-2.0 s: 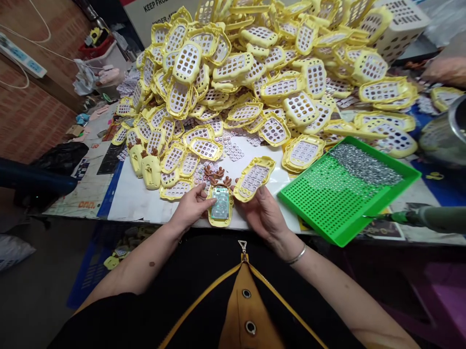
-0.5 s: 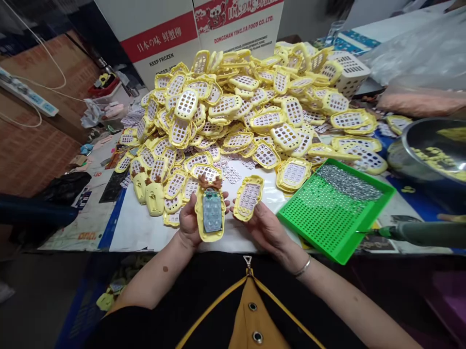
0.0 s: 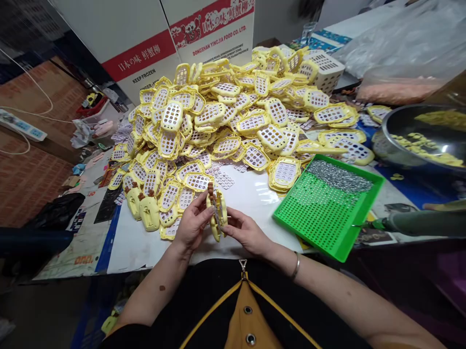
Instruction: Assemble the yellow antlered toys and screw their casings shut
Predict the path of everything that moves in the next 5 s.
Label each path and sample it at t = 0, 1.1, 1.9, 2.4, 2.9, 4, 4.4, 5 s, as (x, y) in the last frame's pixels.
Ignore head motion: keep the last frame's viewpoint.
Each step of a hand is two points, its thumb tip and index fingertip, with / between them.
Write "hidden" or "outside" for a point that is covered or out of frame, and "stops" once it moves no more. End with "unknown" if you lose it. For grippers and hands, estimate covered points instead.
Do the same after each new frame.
yellow antlered toy back casing: (213, 213) (210, 215) (208, 218) (213, 222) (215, 223) (215, 216) (222, 218) (231, 222)
yellow front casing with keypad: (222, 212) (219, 216) (216, 218) (219, 220) (219, 218) (217, 213) (225, 215) (231, 220)
left hand: (214, 207)/(210, 193) (204, 218)/(210, 194) (203, 228)/(211, 196) (203, 217)/(212, 205) (211, 217)/(211, 206) (203, 208)/(207, 203) (203, 203)/(210, 201) (238, 228)/(235, 218)
right hand: (221, 227)/(215, 206) (216, 236)/(218, 208) (217, 241)/(214, 210) (212, 240)/(215, 219) (216, 223)/(217, 218) (221, 229)/(230, 227) (228, 232)/(238, 231) (243, 229)/(244, 201)

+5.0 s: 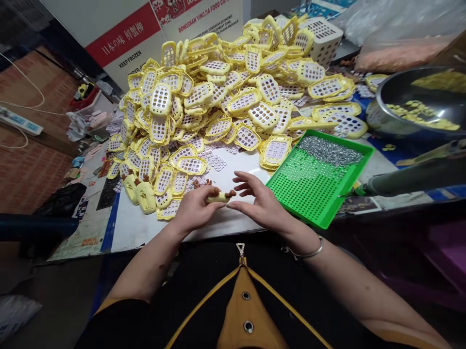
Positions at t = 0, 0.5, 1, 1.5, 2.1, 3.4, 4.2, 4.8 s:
yellow antlered toy back casing: (217, 198) (229, 207) (226, 205) (226, 205) (210, 191) (236, 211) (257, 218) (253, 219)
yellow front casing with keypad: (218, 196) (229, 204) (226, 202) (226, 203) hidden (234, 207) hidden hidden
gray electric screwdriver: (411, 180) (411, 180) (411, 180) (411, 180) (411, 180) (430, 172) (447, 217) (399, 213)
left hand: (224, 202)/(222, 194) (226, 214)/(232, 201) (217, 213)/(218, 198) (219, 210)/(225, 202) (208, 192)/(214, 187) (240, 228)/(240, 224) (268, 214)/(266, 206) (264, 215)/(263, 206)
right hand: (227, 202)/(230, 177) (229, 209)/(231, 206) (236, 207)/(234, 200) (229, 208)/(228, 199) (213, 215)/(220, 219) (445, 192)/(464, 167) (348, 206)/(344, 183) (272, 208)/(281, 198)

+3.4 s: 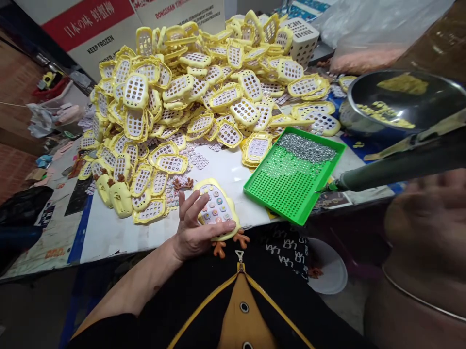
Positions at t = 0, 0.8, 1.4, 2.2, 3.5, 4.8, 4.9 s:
yellow antlered toy back casing: (217, 212) (237, 219) (234, 220) (220, 201) (226, 194) (232, 201) (232, 201)
gray electric screwdriver: (393, 170) (419, 215) (382, 213) outside (402, 163) (360, 143) (361, 139)
left hand: (221, 229)/(220, 226) (248, 215)/(247, 206) (244, 216)/(244, 206) (226, 191)/(227, 186) (235, 190)/(233, 182) (240, 208)/(238, 198) (241, 209)/(239, 198)
right hand: (408, 189)/(423, 164) (318, 206)/(316, 181) (245, 209)/(255, 198) (325, 175)/(340, 154) (266, 161)/(272, 147) (248, 143)/(254, 138) (248, 144)/(254, 137)

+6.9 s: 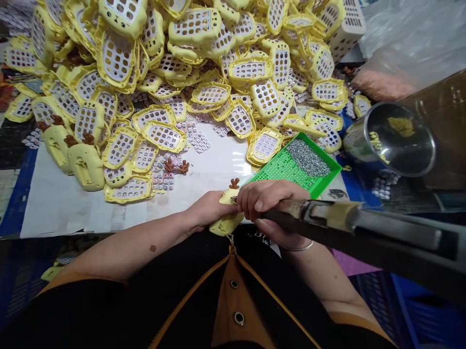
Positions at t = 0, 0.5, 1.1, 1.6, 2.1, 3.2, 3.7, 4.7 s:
yellow antlered toy back casing: (228, 211) (223, 216) (229, 194) stops
gray electric screwdriver: (357, 233) (354, 276) (439, 241) (453, 222) (439, 211) (368, 233) (359, 254) (374, 173)
left hand: (242, 210)/(239, 209) (233, 212)/(233, 211) (239, 196)/(232, 180) (240, 195)/(235, 180) (239, 195)/(234, 180) (233, 188)/(230, 179) stops
right hand: (251, 226)/(259, 218) (250, 255)/(256, 246) (319, 219)/(337, 202) (321, 202)/(341, 185) (317, 196)/(327, 178) (286, 229)/(299, 213) (257, 234)/(271, 228) (281, 178)/(289, 160)

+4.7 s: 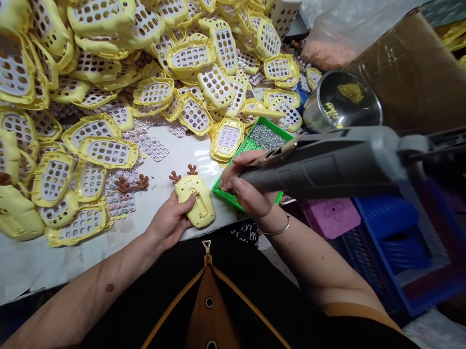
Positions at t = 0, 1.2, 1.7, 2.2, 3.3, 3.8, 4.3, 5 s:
yellow antlered toy back casing: (195, 201) (194, 224) (193, 216) (188, 207) (190, 200) (140, 211) (77, 269) (110, 289)
yellow front casing with keypad: hidden hidden hidden hidden hidden (148, 208) (89, 265) (113, 285)
gray electric screwdriver: (320, 165) (350, 242) (356, 257) (340, 270) (294, 275) (371, 295) (345, 273) (318, 252)
left hand: (200, 196)/(196, 184) (202, 223)/(203, 225) (207, 234)/(204, 233) (196, 214)/(192, 193) (202, 211)/(193, 184) (127, 220)/(130, 171) (78, 238)/(116, 230) (107, 300)/(109, 267)
right hand: (234, 184)/(239, 162) (302, 276)/(313, 240) (281, 295)/(295, 268) (260, 288)/(274, 261) (182, 270)/(195, 268) (307, 273)/(338, 255) unknown

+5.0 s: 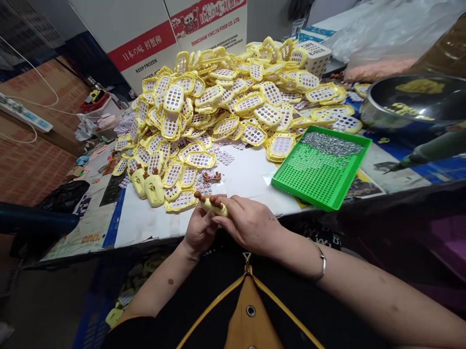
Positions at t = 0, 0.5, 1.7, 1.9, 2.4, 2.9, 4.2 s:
yellow antlered toy back casing: (215, 207) (218, 211) (202, 241) (207, 241) (209, 241) (198, 234) (90, 344)
yellow front casing with keypad: (216, 205) (219, 208) hidden hidden (210, 238) (199, 231) hidden
left hand: (214, 210)/(212, 200) (204, 201)/(217, 197) (219, 254)/(213, 240) (228, 262)/(218, 248) (208, 249)/(207, 234) (179, 234)/(183, 227) (85, 301)/(90, 297)
right hand: (216, 218)/(215, 200) (215, 231)/(222, 204) (203, 241)/(223, 236) (205, 246)/(224, 240) (207, 254)/(224, 242) (209, 251)/(225, 232) (212, 278)/(211, 283)

